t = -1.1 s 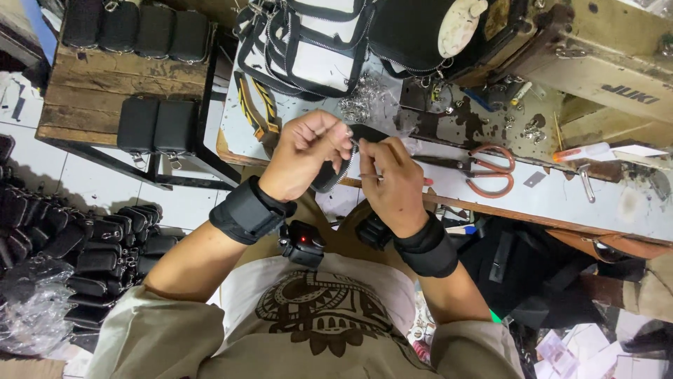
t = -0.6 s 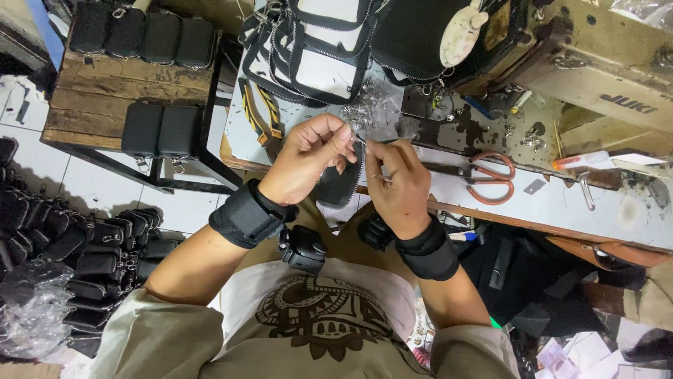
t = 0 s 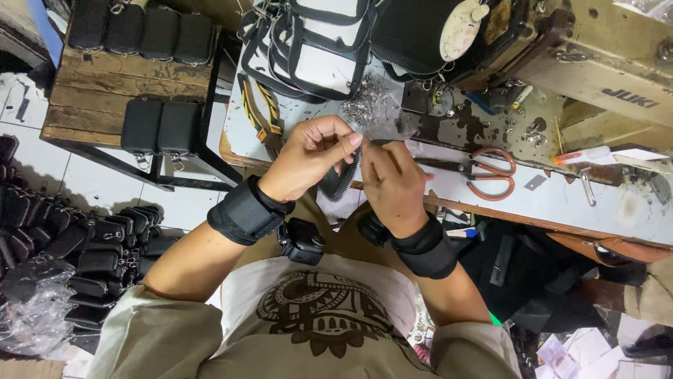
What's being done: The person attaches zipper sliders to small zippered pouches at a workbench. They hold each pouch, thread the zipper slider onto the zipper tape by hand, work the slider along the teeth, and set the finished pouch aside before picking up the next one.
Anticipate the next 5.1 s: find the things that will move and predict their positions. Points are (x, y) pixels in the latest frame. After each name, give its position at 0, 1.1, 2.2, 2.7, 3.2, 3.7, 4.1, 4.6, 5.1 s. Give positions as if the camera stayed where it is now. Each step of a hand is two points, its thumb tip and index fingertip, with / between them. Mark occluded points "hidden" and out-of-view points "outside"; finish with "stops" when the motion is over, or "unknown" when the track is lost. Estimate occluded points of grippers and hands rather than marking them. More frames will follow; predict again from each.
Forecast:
thin red-handled tool: (428, 176) hidden hidden (424, 182) (423, 184) (458, 186) (515, 180) (526, 179) (532, 161)
left hand: (359, 136)/(356, 146) (358, 153)/(355, 142) (355, 153)/(354, 139) (355, 144)/(355, 145) (357, 164)/(354, 150) (357, 125)/(354, 134) (361, 134)/(358, 142) (365, 130)/(361, 142) (369, 134)/(370, 145)
right hand: (372, 149)/(363, 145) (375, 149)/(360, 130) (370, 152)/(368, 145) (357, 158)/(361, 160) (357, 154)/(362, 158) (375, 156)/(383, 153) (379, 145)/(385, 155) (378, 142)/(395, 162) (361, 150)/(397, 160)

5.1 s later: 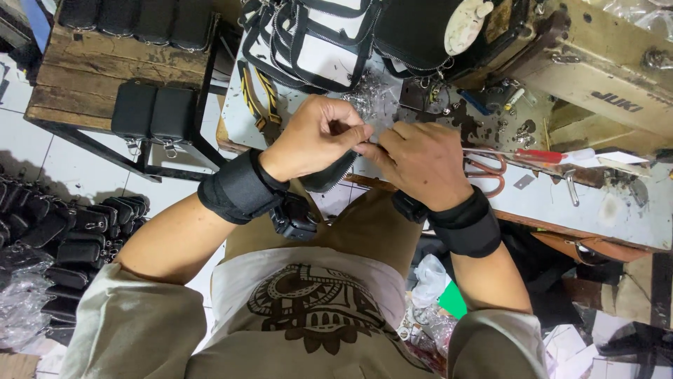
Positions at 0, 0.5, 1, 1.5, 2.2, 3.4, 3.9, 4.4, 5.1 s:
black zippered pouch: (333, 168) (341, 151) (343, 144) (336, 135) (340, 141) (349, 157) stops
metal zipper slider with clasp: hidden hidden hidden (328, 186) (333, 194) (336, 209) (342, 206) (334, 205) (330, 205)
thin red-handled tool: (525, 155) (500, 173) (479, 188) (468, 185) (476, 179) stops
left hand: (367, 126)/(368, 137) (349, 97)/(350, 101) (350, 129)/(354, 116) (352, 149)/(346, 107) (353, 163)/(352, 120) (361, 170)/(361, 136) (359, 183)/(363, 125) (352, 179)/(358, 122) (344, 170)/(346, 120)
right hand: (359, 142)/(394, 153) (351, 160)/(382, 171) (338, 186)/(367, 192) (353, 184)/(367, 192) (402, 150)/(401, 156) (352, 180)/(365, 118) (354, 172)/(368, 118) (346, 177)/(362, 119) (347, 173)/(369, 116)

